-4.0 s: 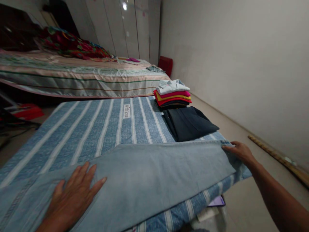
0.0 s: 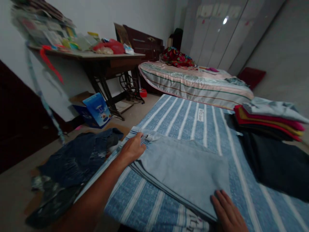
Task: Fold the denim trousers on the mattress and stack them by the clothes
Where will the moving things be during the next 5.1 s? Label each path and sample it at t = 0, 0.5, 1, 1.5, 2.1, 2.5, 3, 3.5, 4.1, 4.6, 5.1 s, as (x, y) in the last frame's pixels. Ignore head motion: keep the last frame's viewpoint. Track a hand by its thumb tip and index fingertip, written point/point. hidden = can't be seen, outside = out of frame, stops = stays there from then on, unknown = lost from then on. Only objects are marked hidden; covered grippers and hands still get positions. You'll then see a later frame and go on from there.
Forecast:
light blue denim trousers: (176, 166) (171, 161) (171, 160) (169, 159) (171, 160) (171, 159) (175, 163) (173, 166) (175, 166) (179, 146) (176, 147)
left hand: (143, 145)/(144, 137) (163, 154)/(162, 144) (164, 154)/(162, 144) (164, 155)/(162, 144) (164, 154)/(163, 144) (165, 155)/(163, 144) (163, 151)/(162, 143) unknown
right hand: (224, 217)/(213, 199) (206, 197)/(209, 175) (203, 177)/(209, 162) (202, 209)/(209, 186) (205, 165)/(215, 154) (204, 175)/(212, 161) (224, 177)/(224, 169) (224, 160)/(228, 166) (220, 158)/(220, 159) (235, 141)/(234, 139) (223, 145)/(225, 143)

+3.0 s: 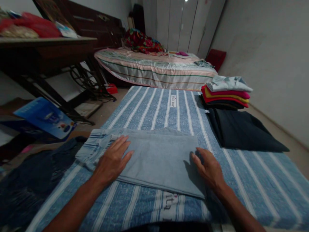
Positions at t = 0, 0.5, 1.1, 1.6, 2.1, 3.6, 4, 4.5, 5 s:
light blue denim trousers: (146, 159) (148, 161) (147, 161) (147, 141) (151, 141) (154, 146) (152, 146) (152, 144) (149, 144)
right hand: (193, 156)/(194, 149) (193, 141)/(197, 145) (189, 140)/(189, 141) (197, 122)/(197, 121) (192, 128)/(195, 125) (176, 140)/(181, 129) (176, 138)/(181, 128) (174, 136)/(180, 127) (150, 138)/(156, 129)

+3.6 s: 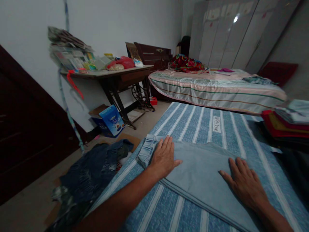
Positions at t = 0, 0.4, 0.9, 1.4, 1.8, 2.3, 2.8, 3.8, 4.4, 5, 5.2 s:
light blue denim trousers: (193, 174) (190, 173) (191, 171) (188, 170) (187, 169) (192, 170) stops
left hand: (183, 162)/(175, 144) (178, 159)/(171, 142) (178, 158)/(171, 141) (177, 157)/(171, 142) (177, 157)/(171, 141) (188, 145)/(190, 145) (196, 147)/(200, 148) (200, 148)/(202, 151) (200, 148)/(200, 150) (199, 148)/(200, 150) (198, 148)/(200, 150)
right hand: (222, 175)/(230, 162) (223, 173)/(231, 161) (222, 170)/(229, 159) (190, 163)/(198, 152) stops

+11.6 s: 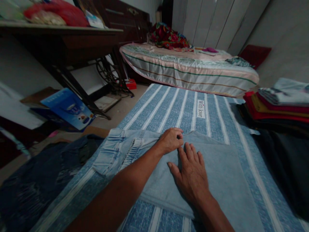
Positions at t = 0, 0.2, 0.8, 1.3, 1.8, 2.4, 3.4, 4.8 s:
light blue denim trousers: (174, 173) (173, 172) (171, 171) (171, 171) (172, 174) (171, 174) (176, 173) (216, 188)
left hand: (180, 141)/(183, 142) (177, 140)/(182, 141) (160, 151)/(160, 141) (159, 155)/(157, 140) (119, 153)/(117, 140) (109, 156)/(109, 152) (128, 163)/(118, 151) (192, 171)/(187, 139)
right hand: (171, 163)/(180, 148) (171, 162)/(180, 147) (171, 164)/(179, 148) (170, 165)/(179, 149) (169, 160)/(175, 147) (154, 152)/(161, 140) (153, 151)/(160, 139) (226, 147)/(196, 152)

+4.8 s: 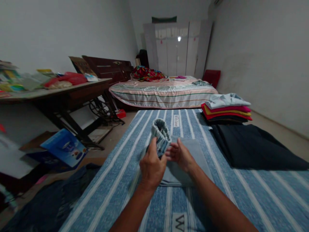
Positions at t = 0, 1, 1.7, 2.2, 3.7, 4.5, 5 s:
light blue denim trousers: (176, 160) (183, 160) (182, 161) (183, 160) (179, 160) stops
left hand: (162, 154)/(155, 137) (190, 169)/(194, 161) (194, 171)/(197, 163) (193, 178)/(198, 165) unknown
right hand: (178, 138)/(166, 146) (198, 155)/(198, 150) (202, 157)/(204, 144) (206, 150)/(206, 139) (178, 156)/(180, 145) stops

